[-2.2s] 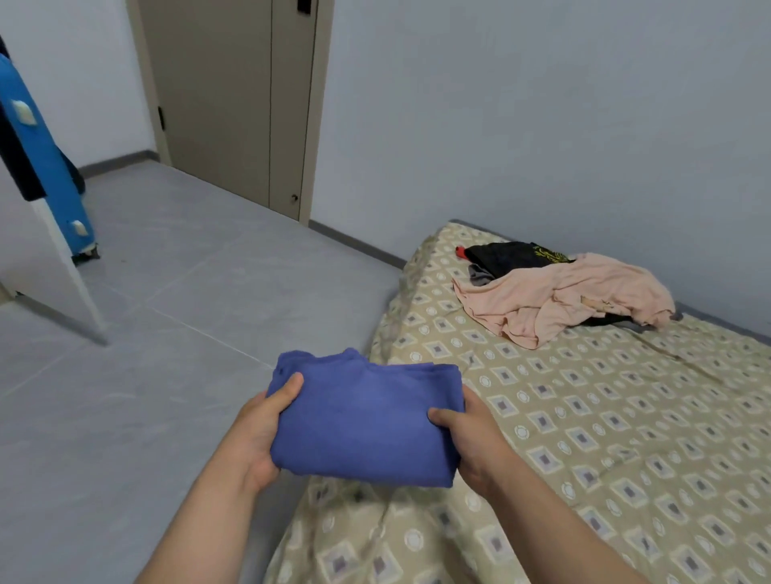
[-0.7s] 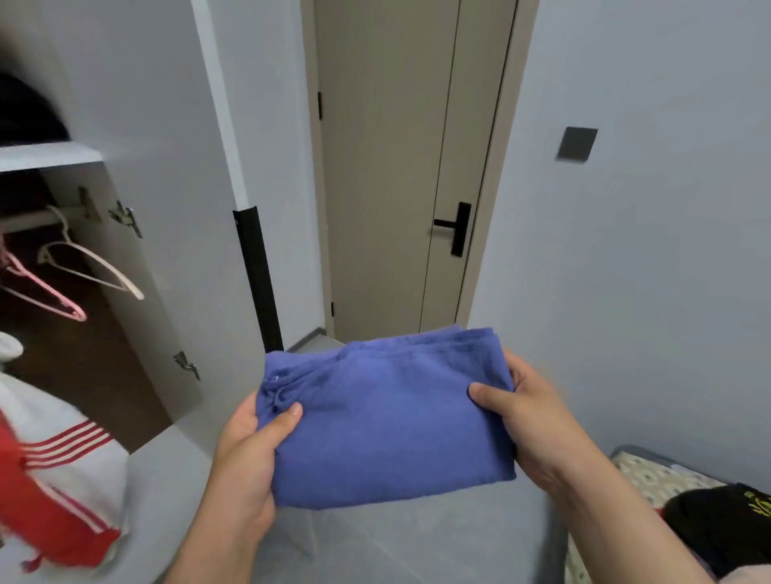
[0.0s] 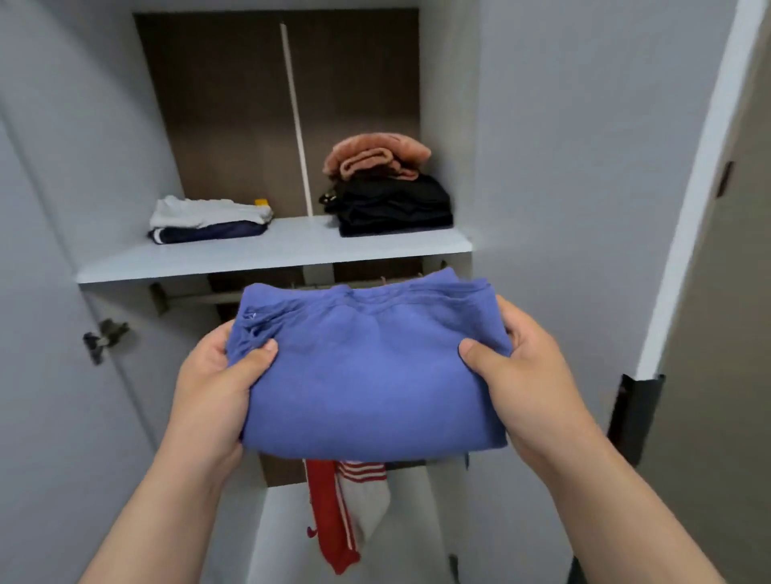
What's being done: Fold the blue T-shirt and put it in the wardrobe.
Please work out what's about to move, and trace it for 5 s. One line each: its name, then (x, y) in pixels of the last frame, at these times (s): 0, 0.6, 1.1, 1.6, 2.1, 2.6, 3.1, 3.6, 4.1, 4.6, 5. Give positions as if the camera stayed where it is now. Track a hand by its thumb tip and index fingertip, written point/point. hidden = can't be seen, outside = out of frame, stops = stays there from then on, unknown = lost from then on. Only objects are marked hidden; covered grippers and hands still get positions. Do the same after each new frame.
folded blue T-shirt: (371, 371) (233, 254) (212, 211) (225, 183) (217, 203) (217, 203) (217, 203) (217, 203) (217, 203) hidden hidden
left hand: (274, 345)/(280, 318) (180, 260)/(176, 244) (166, 207)/(167, 197) (182, 175)/(182, 170) (209, 181)/(197, 176) (221, 208)/(212, 202) (208, 206)/(207, 212) (227, 225)/(232, 228) (335, 266)/(338, 248) (406, 377)/(413, 349) outside/(628, 547)
right hand: (467, 351)/(440, 298) (292, 235)/(275, 207) (267, 201)/(252, 182) (265, 175)/(255, 169) (247, 179)/(251, 171) (230, 212)/(240, 208) (262, 225)/(270, 234) (303, 231)/(307, 227) (407, 284)/(408, 264) (517, 440)/(528, 401) outside

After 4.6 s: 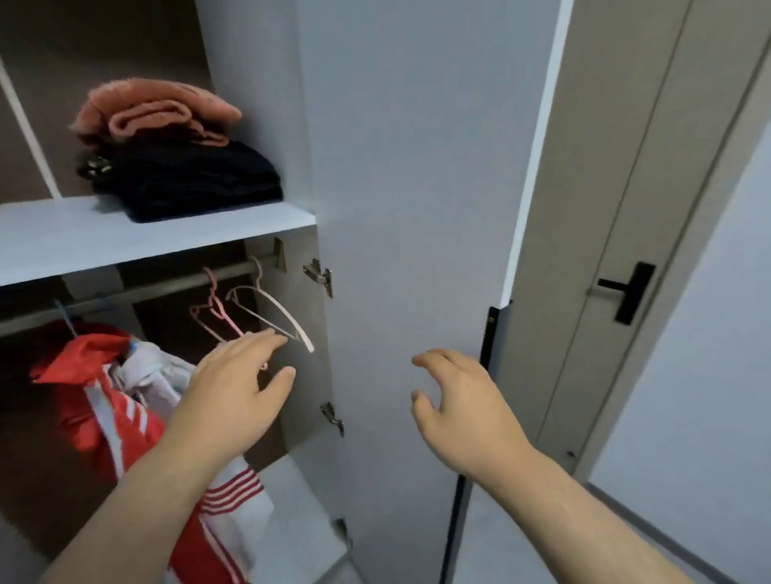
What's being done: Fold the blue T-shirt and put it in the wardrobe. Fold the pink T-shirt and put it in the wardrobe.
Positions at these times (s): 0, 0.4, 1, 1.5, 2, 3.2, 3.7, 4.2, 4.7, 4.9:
left hand: (287, 370)/(284, 337) (506, 470)/(507, 429) outside outside outside outside outside outside outside unknown
right hand: (415, 387)/(411, 350) outside/(719, 527) unknown

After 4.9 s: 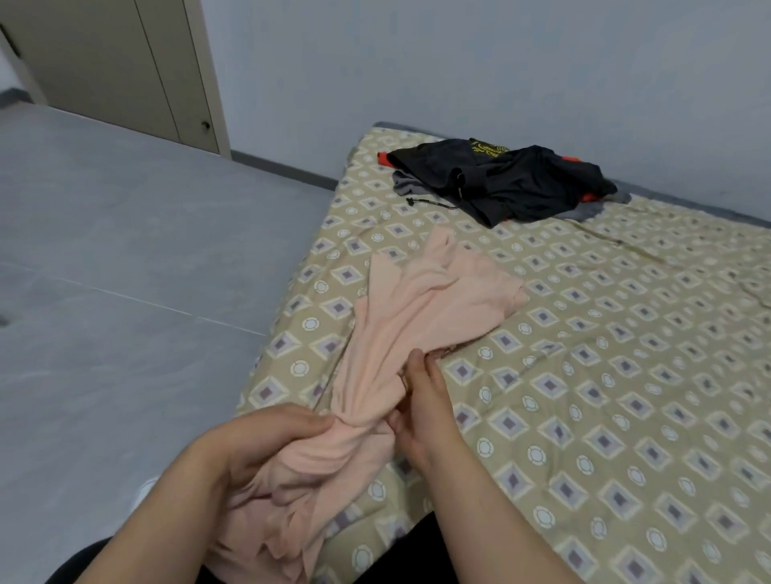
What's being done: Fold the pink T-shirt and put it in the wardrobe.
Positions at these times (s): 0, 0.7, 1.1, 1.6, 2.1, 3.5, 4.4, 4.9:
pink T-shirt with cartoon print: (367, 385) (355, 470) (342, 468) (379, 474) (367, 488) (454, 177) (547, 323) (541, 237)
left hand: (345, 422)/(345, 444) (319, 408)/(348, 404) (241, 361)/(259, 354) (407, 388)/(414, 388) (368, 448)/(379, 474) unknown
right hand: (407, 352)/(408, 347) (383, 461)/(350, 457) (440, 437)/(445, 431) (481, 401)/(462, 374) (542, 457)/(580, 382) outside unknown

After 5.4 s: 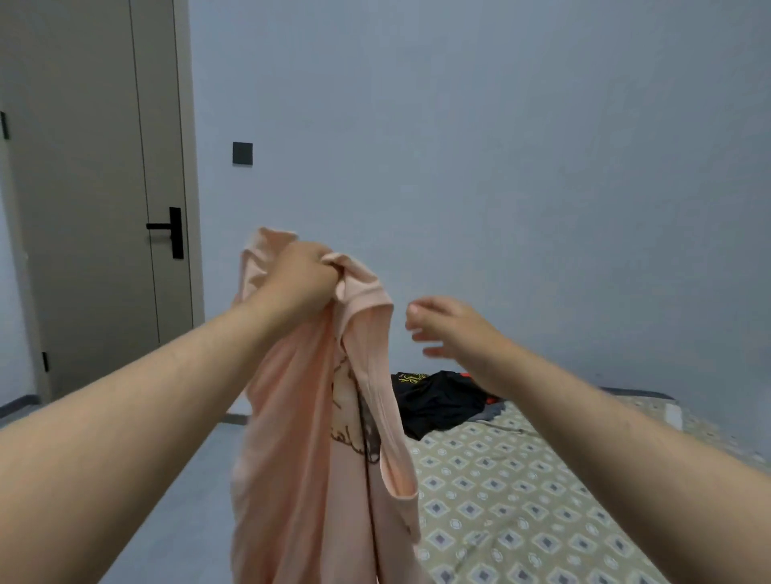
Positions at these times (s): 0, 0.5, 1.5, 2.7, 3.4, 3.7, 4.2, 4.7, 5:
pink T-shirt with cartoon print: (323, 421) (292, 383) (384, 347) (455, 483) (394, 565) (395, 524) (389, 547) (397, 550) (389, 553)
left hand: (323, 274)/(340, 283) (260, 205)/(289, 206) (171, 170)/(187, 189) (340, 303)/(321, 324) (315, 467)/(319, 480) (354, 435)/(346, 413) (357, 531)/(344, 511) (345, 539)/(330, 514) (349, 535)/(334, 517)
right hand: (404, 311)/(403, 315) (344, 442)/(349, 451) (554, 127)/(548, 155) (554, 323)/(563, 344) (459, 483)/(457, 492) (440, 444)/(454, 430) (511, 531)/(528, 548) (570, 509)/(582, 514) (402, 541)/(404, 519)

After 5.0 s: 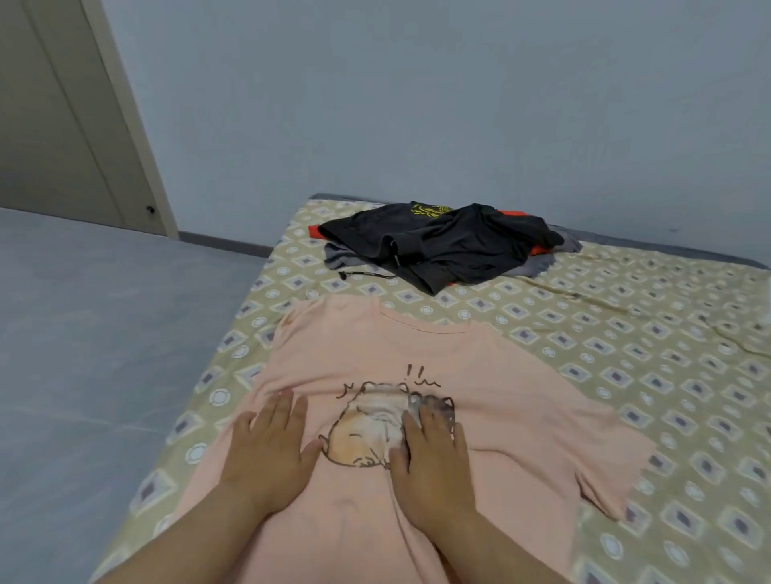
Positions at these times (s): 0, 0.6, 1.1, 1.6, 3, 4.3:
pink T-shirt with cartoon print: (379, 452) (386, 456) (381, 456) (389, 461) (394, 469) (375, 479)
left hand: (318, 433)/(303, 394) (301, 338)/(308, 346) (222, 293)/(213, 303) (182, 307)/(192, 310) (308, 330)/(293, 311) outside/(200, 573)
right hand: (399, 442)/(405, 407) (396, 453)/(409, 427) (396, 452)/(409, 427) (398, 449)/(411, 424) (399, 452)/(411, 421) outside

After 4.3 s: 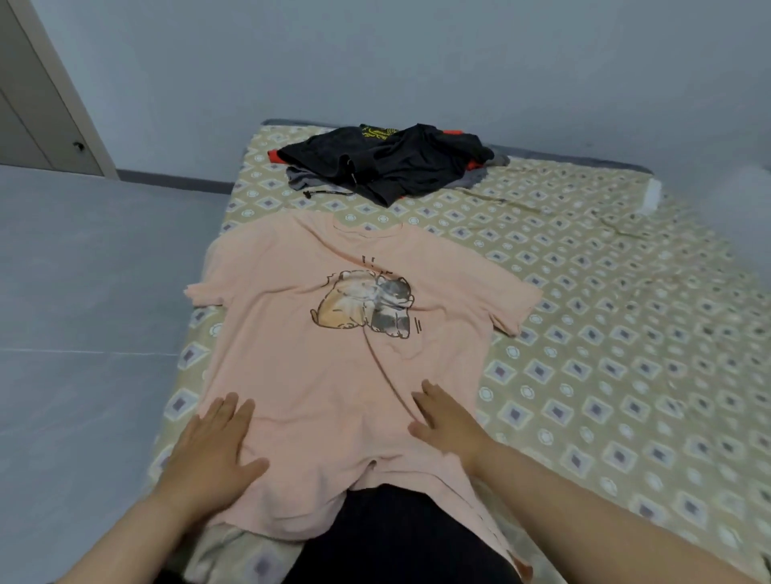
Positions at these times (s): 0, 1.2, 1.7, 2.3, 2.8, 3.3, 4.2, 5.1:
pink T-shirt with cartoon print: (352, 355) (339, 346) (345, 342) (340, 374) (340, 374) (340, 374) (338, 347) (342, 333)
left hand: (267, 457)/(242, 398) (87, 503)/(102, 551) unknown
right hand: (411, 422)/(418, 393) (566, 503)/(564, 498) (673, 506)/(693, 510) (517, 471)/(501, 460) (418, 421)/(416, 393) (457, 367)/(466, 338) (504, 288)/(513, 289) (405, 315)/(413, 293)

